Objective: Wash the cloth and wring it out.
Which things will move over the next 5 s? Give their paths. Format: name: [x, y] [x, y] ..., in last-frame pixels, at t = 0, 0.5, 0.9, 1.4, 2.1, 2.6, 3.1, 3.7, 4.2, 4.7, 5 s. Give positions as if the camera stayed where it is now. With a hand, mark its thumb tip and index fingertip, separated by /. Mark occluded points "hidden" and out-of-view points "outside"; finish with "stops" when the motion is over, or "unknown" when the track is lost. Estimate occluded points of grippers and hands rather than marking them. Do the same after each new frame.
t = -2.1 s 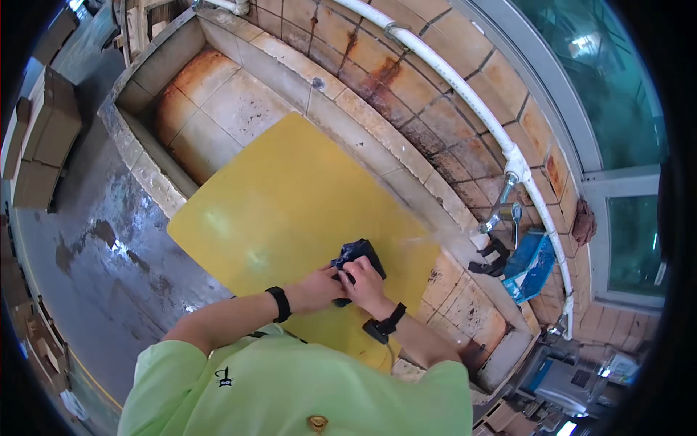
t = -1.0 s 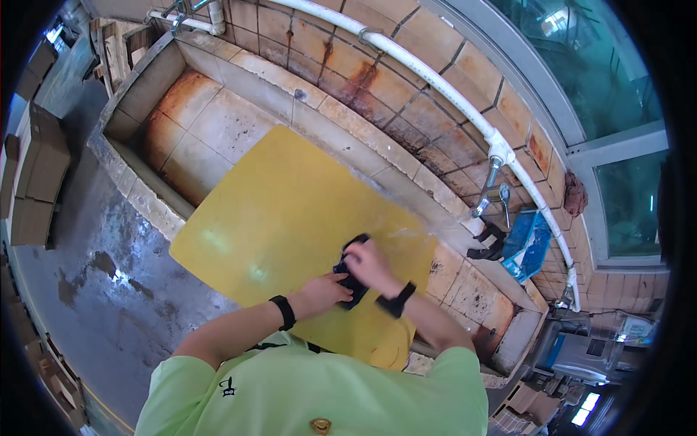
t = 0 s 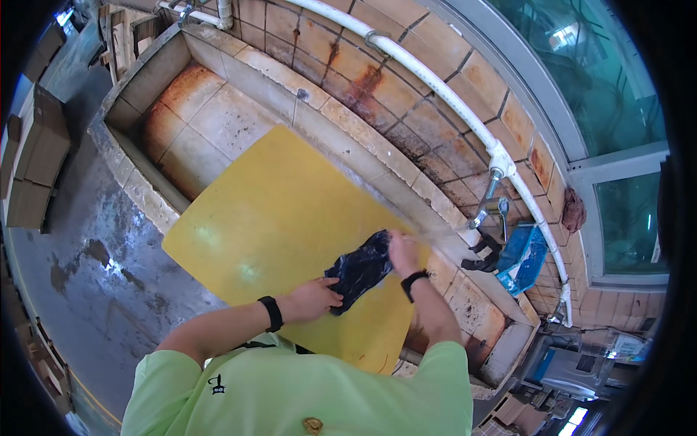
dark wet cloth: [359, 270] [363, 266] [362, 264] [361, 265] [362, 263] [360, 266] [349, 272] [365, 258] [349, 252] [369, 267] [365, 273]
left hand: [326, 309]/[337, 304] [330, 307]/[335, 303] [331, 303]/[335, 299] [331, 303]/[336, 299] [330, 304]/[336, 299] [329, 306]/[338, 299] [321, 309]/[336, 306] [318, 257]/[318, 253] [352, 287]/[352, 265] [335, 310]/[341, 286] [339, 313]/[345, 285]
right hand: [386, 245]/[384, 240] [393, 238]/[396, 225] [400, 239]/[403, 227] [396, 238]/[399, 227] [397, 233]/[400, 224] [374, 238]/[386, 231] [360, 247]/[369, 249] [395, 271]/[399, 264] [370, 292]/[357, 297] [391, 258]/[407, 246] [379, 249]/[391, 239]

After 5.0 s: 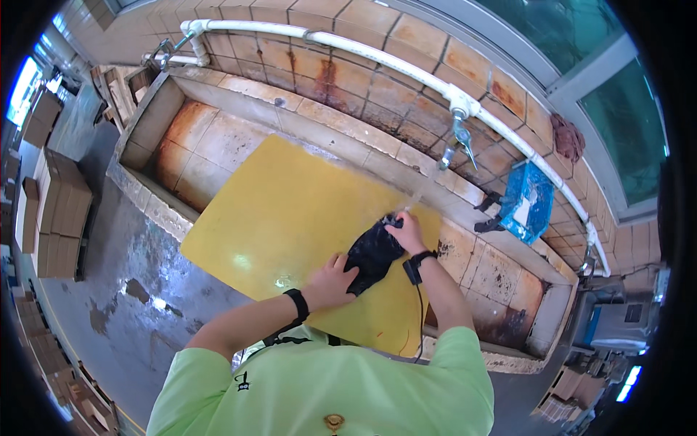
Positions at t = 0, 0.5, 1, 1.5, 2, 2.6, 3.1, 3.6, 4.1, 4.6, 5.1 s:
dark wet cloth: [374, 253] [367, 257] [359, 250] [371, 254] [372, 231] [361, 240] [381, 243] [355, 251] [364, 259] [357, 262] [379, 229]
left hand: [352, 295]/[353, 267] [349, 284]/[360, 269] [345, 288]/[355, 280] [348, 287]/[355, 281] [339, 271]/[340, 251] [351, 292]/[365, 282] [356, 261]/[353, 242] [357, 282]/[355, 243] [360, 286]/[358, 243] [353, 290]/[356, 249] [342, 235]/[345, 207]
right hand: [385, 229]/[396, 218] [371, 240]/[379, 240] [349, 262]/[352, 260] [382, 229]/[386, 228] [398, 206]/[408, 199] [369, 229]/[374, 229] [392, 234]/[394, 228] [348, 259]/[356, 254] [359, 236]/[366, 235] [350, 267]/[355, 263] [414, 205]/[409, 210]

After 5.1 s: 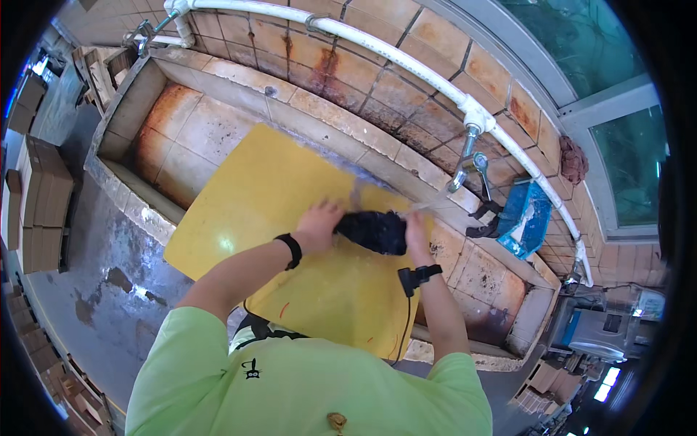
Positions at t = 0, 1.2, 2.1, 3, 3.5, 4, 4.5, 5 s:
dark wet cloth: [372, 232] [374, 245] [373, 243] [357, 251] [372, 235] [369, 247] stops
left hand: [335, 237]/[339, 207] [362, 278]/[360, 241] [361, 271]/[360, 241] [353, 265]/[361, 243] [361, 273]/[350, 235] [358, 275]/[356, 238] unknown
right hand: [410, 209]/[404, 212] [376, 223]/[387, 213] [379, 228]/[384, 220] [354, 259]/[358, 256] [386, 200]/[392, 199] [371, 221]/[379, 216] [377, 211]/[384, 212] [384, 215]/[391, 206]

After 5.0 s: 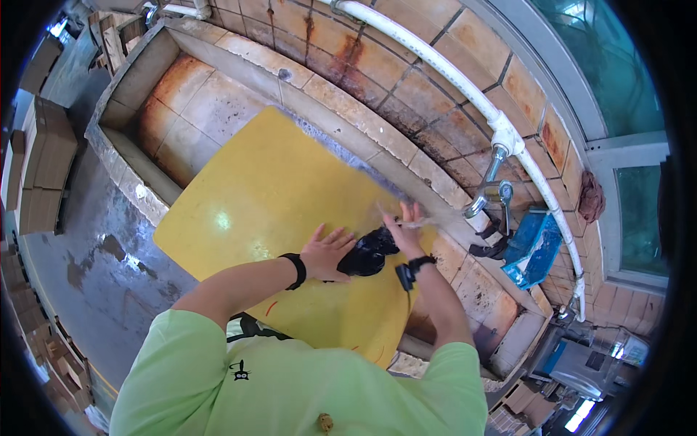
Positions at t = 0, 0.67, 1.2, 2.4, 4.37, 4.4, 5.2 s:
dark wet cloth: [368, 252] [348, 262] [372, 233] [363, 227] [356, 249] [357, 249] [372, 262]
left hand: [348, 281]/[351, 238] [347, 279]/[350, 244] [341, 269]/[347, 239] [327, 269]/[329, 245] [329, 291]/[346, 279] [329, 290]/[346, 278] [349, 280]/[352, 263]
right hand: [389, 219]/[397, 211] [354, 243]/[357, 246] [399, 209]/[404, 201] [383, 210]/[393, 203] [354, 251]/[352, 238] [346, 255]/[344, 243] [381, 226]/[382, 220]

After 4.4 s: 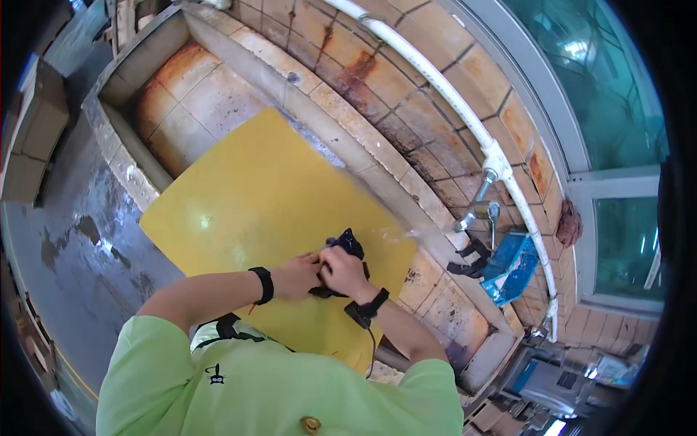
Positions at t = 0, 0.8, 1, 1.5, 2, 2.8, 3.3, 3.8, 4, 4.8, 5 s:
dark wet cloth: [343, 257] [356, 272] [353, 274] [375, 264] [350, 246] [351, 263] [350, 264] [345, 263] [348, 261] [333, 271] [346, 260]
left hand: [311, 295]/[329, 285] [333, 287]/[337, 271] [343, 255]/[354, 221] [336, 287]/[352, 256] [305, 256]/[311, 239] [324, 302]/[343, 287] [323, 297]/[339, 288] unknown
right hand: [331, 262]/[330, 250] [367, 239]/[368, 233] [370, 251]/[373, 245] [434, 233]/[428, 229] [404, 234]/[406, 239] [368, 241]/[373, 239] [370, 243]/[377, 242] [347, 252]/[360, 240] [360, 246]/[366, 238] [328, 276]/[336, 277] [368, 232]/[372, 224]

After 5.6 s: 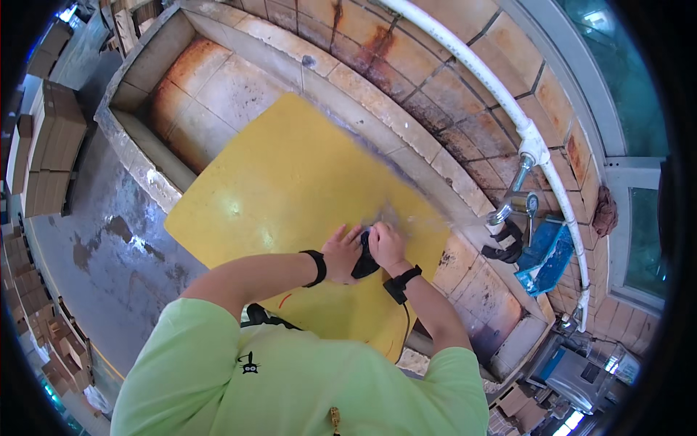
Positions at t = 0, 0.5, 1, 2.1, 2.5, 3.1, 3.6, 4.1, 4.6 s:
dark wet cloth: [366, 255] [369, 230] [358, 229] [411, 207] [402, 209] [382, 231] [373, 234] [372, 243] [383, 238]
left hand: [355, 281]/[360, 244] [327, 256]/[343, 224] [314, 260]/[329, 226] [369, 205]/[365, 189] [403, 246]/[408, 231] [343, 282]/[345, 238] [364, 272]/[369, 236] [368, 270]/[371, 224] [383, 266]/[380, 230]
right hand: [371, 230]/[374, 231] [426, 221]/[432, 207] [430, 213]/[434, 203] [441, 210]/[431, 209] [424, 244]/[405, 242] [409, 227]/[431, 206] [366, 251]/[377, 258] [375, 239]/[382, 237] [387, 219]/[390, 228]

